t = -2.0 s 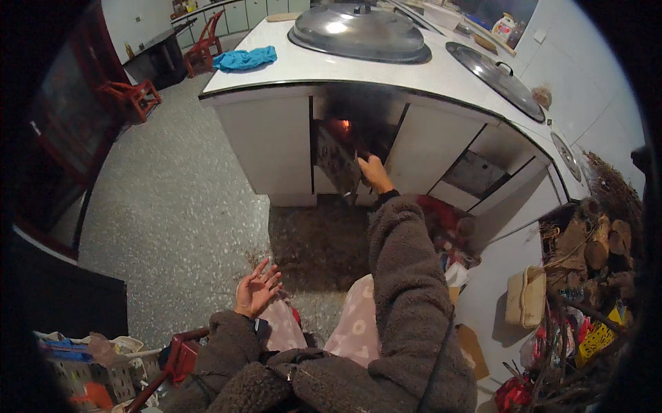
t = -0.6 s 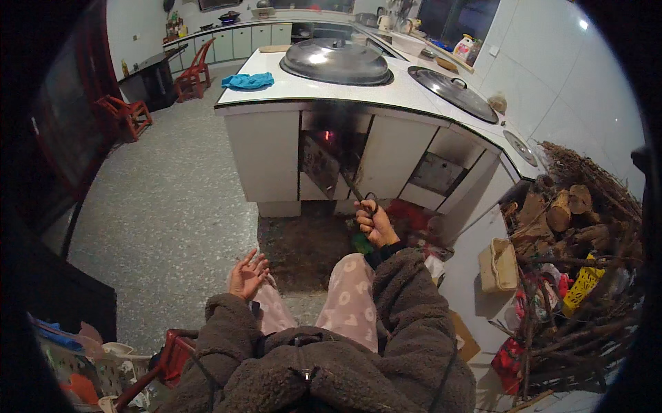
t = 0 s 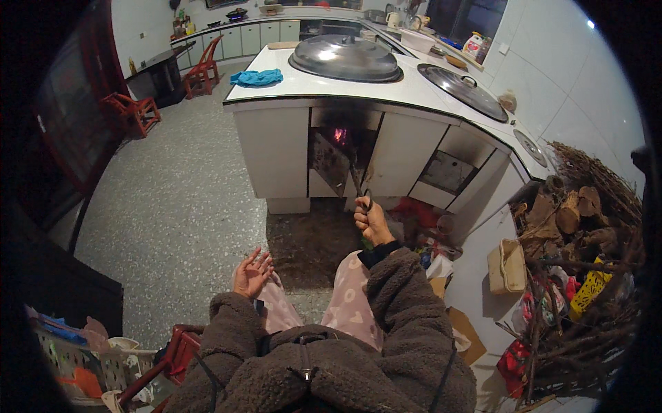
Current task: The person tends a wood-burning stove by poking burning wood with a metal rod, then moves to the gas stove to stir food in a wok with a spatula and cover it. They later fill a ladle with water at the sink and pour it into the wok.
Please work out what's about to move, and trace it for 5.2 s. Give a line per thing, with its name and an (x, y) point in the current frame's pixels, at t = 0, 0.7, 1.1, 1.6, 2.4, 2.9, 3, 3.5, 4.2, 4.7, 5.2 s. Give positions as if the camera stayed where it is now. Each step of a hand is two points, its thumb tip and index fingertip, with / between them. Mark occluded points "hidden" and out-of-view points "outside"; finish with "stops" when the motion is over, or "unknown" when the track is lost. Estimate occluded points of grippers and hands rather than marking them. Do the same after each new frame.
metal fire tongs: (360, 182) (362, 190) (367, 196) (364, 216) (363, 226) (381, 257) (378, 260) (383, 261) (365, 201) (353, 184) (350, 174)
sooty metal firebox door: (330, 163) (330, 163) (331, 163) (329, 163) (314, 168) stops
green plastic bottle: (374, 241) (374, 241) (374, 241) (374, 241) (374, 241) (374, 241) (374, 241) (370, 234) (328, 150) hidden hidden
right hand: (360, 198)/(360, 203) (369, 207)/(367, 210) (379, 219)/(378, 223) (389, 248)/(383, 252) (395, 263)/(389, 268) (385, 273)/(396, 285) (381, 282)/(397, 284) (390, 287)/(397, 289) (383, 244)/(381, 243) (358, 211)/(356, 214) (351, 195)/(352, 200)

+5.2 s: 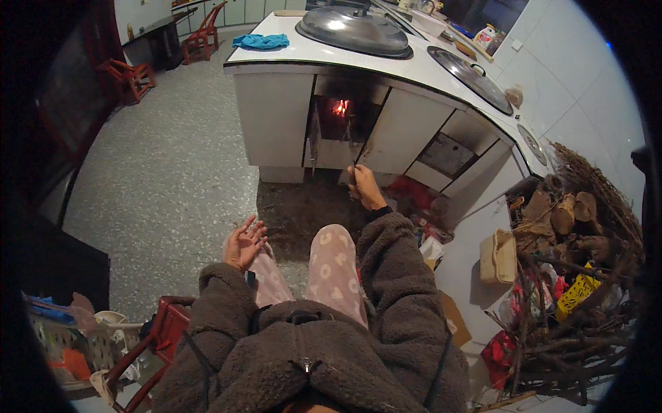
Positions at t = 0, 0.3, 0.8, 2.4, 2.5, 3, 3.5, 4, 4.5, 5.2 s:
metal fire tongs: (351, 146) (350, 142) (350, 143) (353, 242) (355, 215) (369, 188) (371, 185) (377, 196) (383, 214) (375, 211)
sooty metal firebox door: (313, 138) (313, 138) (313, 138) (313, 138) (319, 135) (339, 120) stops
right hand: (351, 168)/(351, 173) (348, 161)/(348, 168) (349, 164)/(347, 167) (389, 286)/(382, 285) (377, 264)/(369, 266) (375, 219)/(376, 225) (373, 210)/(379, 222) (381, 229)/(380, 234) (393, 232)/(385, 236) (390, 244)/(380, 246)

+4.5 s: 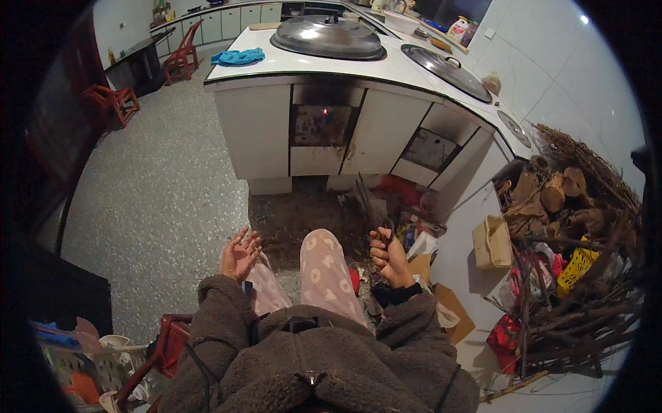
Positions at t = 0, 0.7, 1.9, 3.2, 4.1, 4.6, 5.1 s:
left hand: (239, 238)/(247, 229) (239, 239)/(248, 229) (237, 206)/(244, 203) (176, 297)/(183, 303) (238, 327)/(239, 332) (183, 322)/(187, 325) (125, 305)/(128, 304)
right hand: (382, 228)/(375, 234) (379, 240)/(371, 244) (397, 180)/(392, 177) (341, 196)/(337, 199) (347, 171)/(347, 173) (328, 204)/(322, 208) (207, 172)/(203, 177)

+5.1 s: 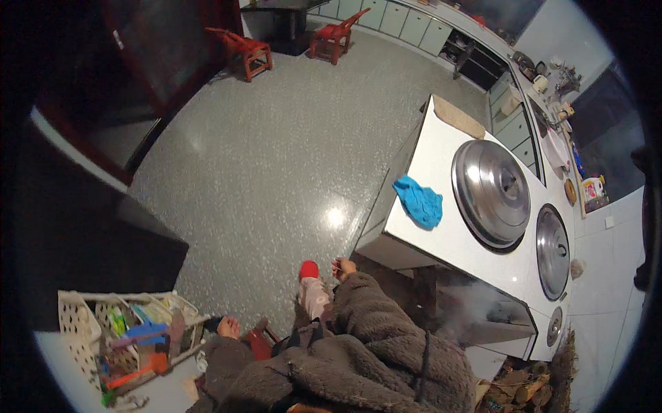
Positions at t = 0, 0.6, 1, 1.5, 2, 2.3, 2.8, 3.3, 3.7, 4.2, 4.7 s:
left hand: (224, 318)/(226, 317) (187, 233)/(190, 238) (217, 115)/(216, 122) (270, 84)/(272, 89) (278, 83)/(279, 87) (329, 52)/(330, 55) (351, 39)/(352, 41) (352, 31)/(353, 32) (373, 8)/(374, 9) (338, 2)/(341, 3) outside
right hand: (339, 258)/(333, 261) (317, 157)/(314, 160) (354, 152)/(352, 153) (394, 125)/(391, 124) (411, 99)/(408, 96) (427, 108)/(425, 105) (453, 101)/(452, 102) (452, 79)/(455, 81) (452, 44)/(451, 46) outside/(415, 0) outside

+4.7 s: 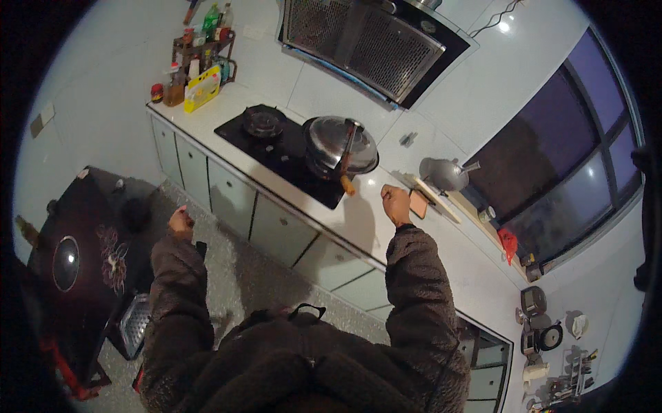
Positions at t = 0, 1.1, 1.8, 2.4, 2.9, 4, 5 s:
steel wok lid: (342, 144) (347, 142) (348, 118) (279, 87) (268, 100) (271, 98) (278, 86)
metal spatula with wooden handle: (349, 147) (401, 155) (402, 184) (385, 152) (377, 148) (358, 150) (331, 134)
left hand: (181, 210)/(185, 207) (343, 140)/(344, 133) (340, 113)/(337, 110) (257, 95)/(259, 98) (242, 110)/(250, 108) (251, 107)/(256, 107) (261, 97)/(268, 97)
right hand: (387, 193)/(383, 195) (414, 182)/(412, 184) (424, 219)/(420, 217) (414, 150)/(409, 156) (403, 138)/(397, 149) (369, 148)/(365, 155) (347, 137)/(341, 146)

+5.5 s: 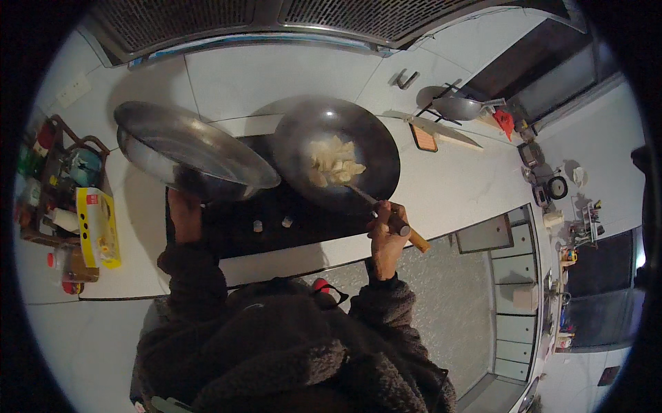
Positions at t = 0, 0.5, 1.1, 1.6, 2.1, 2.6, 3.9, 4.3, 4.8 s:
metal spatula with wooden handle: (368, 198) (373, 190) (369, 187) (368, 187) (364, 185) (383, 174) (355, 198) (354, 191) (350, 180)
pale food slices: (334, 162) (334, 161) (338, 158) (338, 158) (338, 155) (330, 149) (332, 161) (333, 159) (332, 150)
left hand: (181, 177)/(183, 163) (176, 184)/(181, 169) (183, 186)/(181, 174) (176, 186)/(179, 174) (180, 182)/(182, 168) (170, 188)/(176, 175) (173, 187)/(175, 177) (167, 184)/(174, 176) (166, 184)/(174, 176)
right hand: (386, 203)/(381, 210) (393, 190)/(390, 197) (387, 193)/(383, 198) (385, 193)/(381, 198) (377, 192)/(375, 195) (398, 174)/(395, 178) (378, 196)/(371, 203) (372, 188)/(369, 194) (361, 178)/(361, 183)

